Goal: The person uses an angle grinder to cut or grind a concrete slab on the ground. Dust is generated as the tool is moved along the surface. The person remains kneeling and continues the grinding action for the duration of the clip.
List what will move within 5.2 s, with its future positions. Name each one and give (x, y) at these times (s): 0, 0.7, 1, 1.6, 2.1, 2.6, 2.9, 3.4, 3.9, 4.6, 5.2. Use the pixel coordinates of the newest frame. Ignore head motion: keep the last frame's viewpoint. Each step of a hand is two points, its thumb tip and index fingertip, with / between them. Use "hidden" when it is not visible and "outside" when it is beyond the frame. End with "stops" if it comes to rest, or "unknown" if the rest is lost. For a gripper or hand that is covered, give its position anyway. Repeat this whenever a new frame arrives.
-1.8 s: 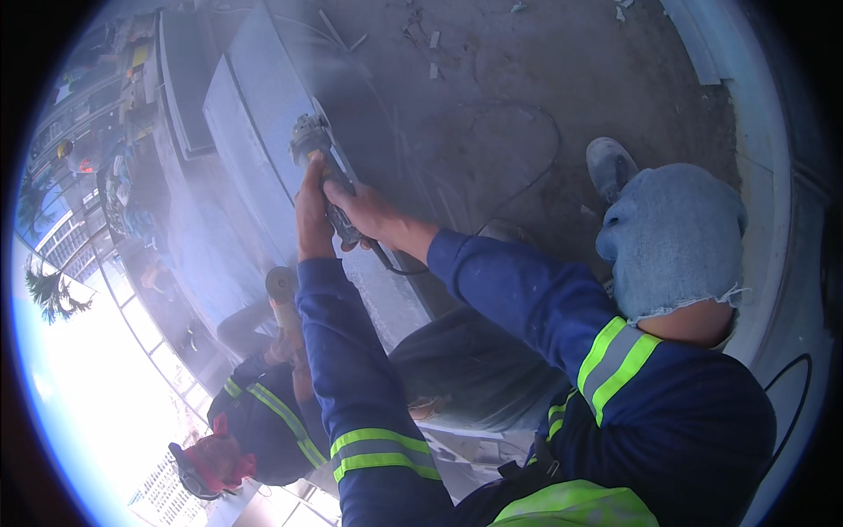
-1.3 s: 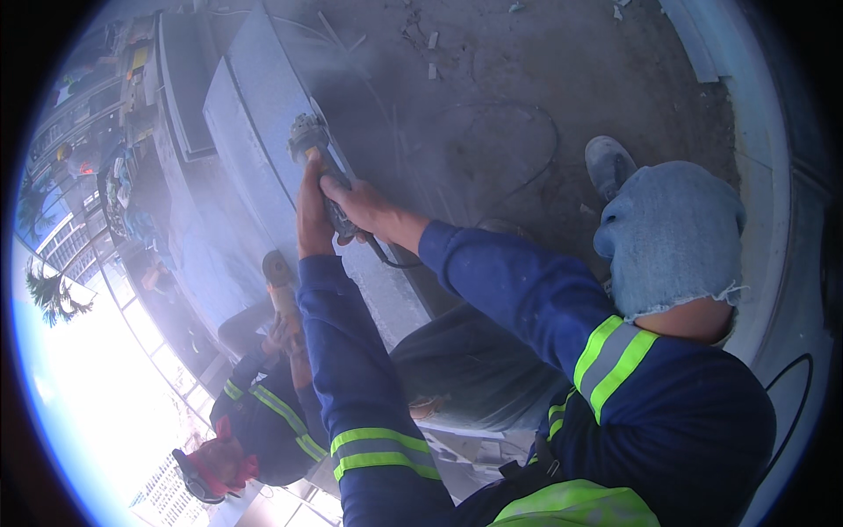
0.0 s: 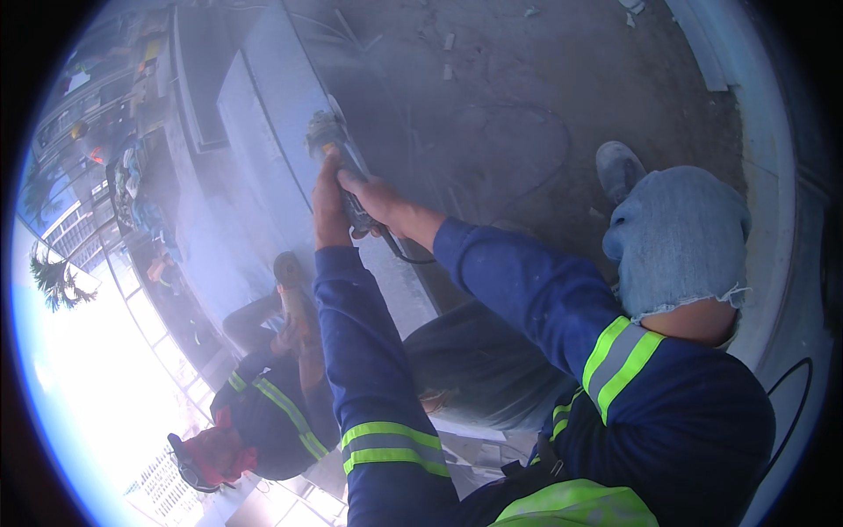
corded angle grinder with yellow label: (341, 167) (343, 168) (344, 171) (346, 170) (348, 173) (348, 172) (352, 175) stops
left hand: (330, 151)/(349, 157) (329, 151)/(348, 157) (335, 158)/(356, 164) (337, 157)/(358, 165) (340, 160)/(362, 171) (339, 158)/(360, 166) (343, 162)/(363, 172) stops
right hand: (341, 172)/(340, 203) (343, 176)/(343, 204) (344, 177)/(346, 197) (346, 178)/(347, 199) (351, 179)/(348, 200) (349, 175)/(348, 201) (354, 180)/(350, 205) stops

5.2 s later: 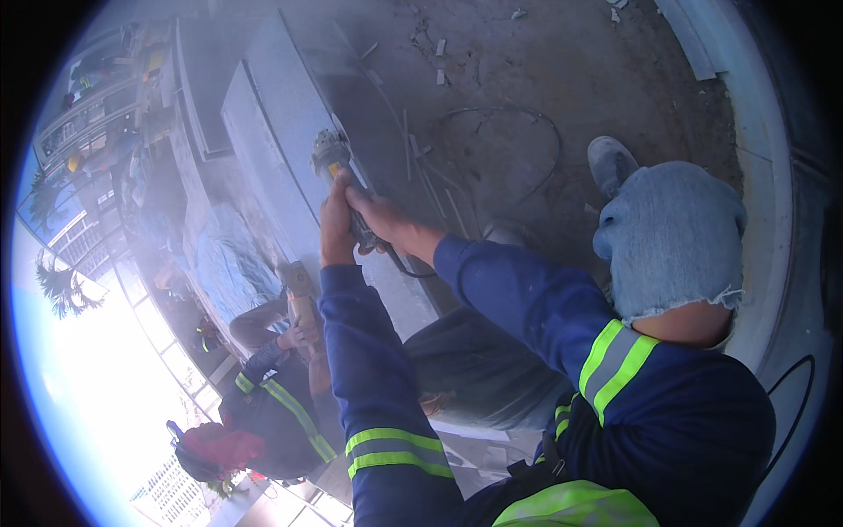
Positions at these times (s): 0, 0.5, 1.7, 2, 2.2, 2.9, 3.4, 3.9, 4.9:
corded angle grinder with yellow label: (346, 184) (349, 188) (352, 190) (353, 189) (352, 188) (354, 189) (359, 183) stops
left hand: (340, 172)/(360, 181) (342, 176)/(362, 185) (345, 176)/(365, 187) (346, 177)/(367, 187) (348, 177)/(366, 186) (351, 178)/(368, 187) (357, 171)/(373, 183) (363, 169)/(376, 183) (362, 175)/(379, 188)
right hand: (349, 188)/(347, 214) (354, 193)/(349, 218) (354, 195)/(352, 219) (356, 194)/(352, 218) (354, 193)/(351, 218) (357, 194)/(354, 220) (362, 188)/(362, 216) (361, 184)/(361, 213) (367, 188)/(368, 221)

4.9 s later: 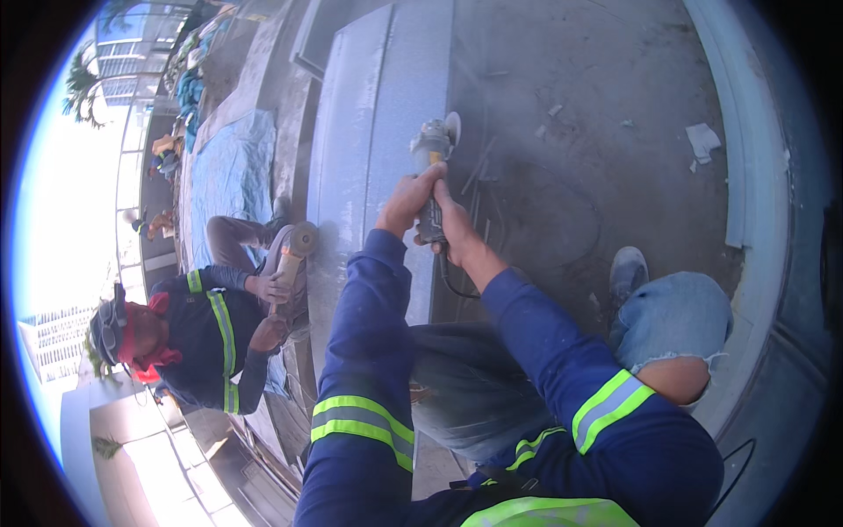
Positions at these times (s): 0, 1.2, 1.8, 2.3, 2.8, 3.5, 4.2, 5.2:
corded angle grinder with yellow label: (433, 177) (423, 182) (425, 179) (424, 180) (423, 182) (424, 183) stops
left hand: (439, 165)/(439, 186) (426, 167)/(428, 187) (428, 167)/(429, 184) (426, 166)/(430, 187) (426, 170)/(430, 187) stops
right hand: (441, 179)/(418, 206) (430, 184)/(407, 205) (433, 183)/(409, 206) (432, 185)/(408, 208) (432, 188)/(409, 212) (431, 190)/(409, 215) stops

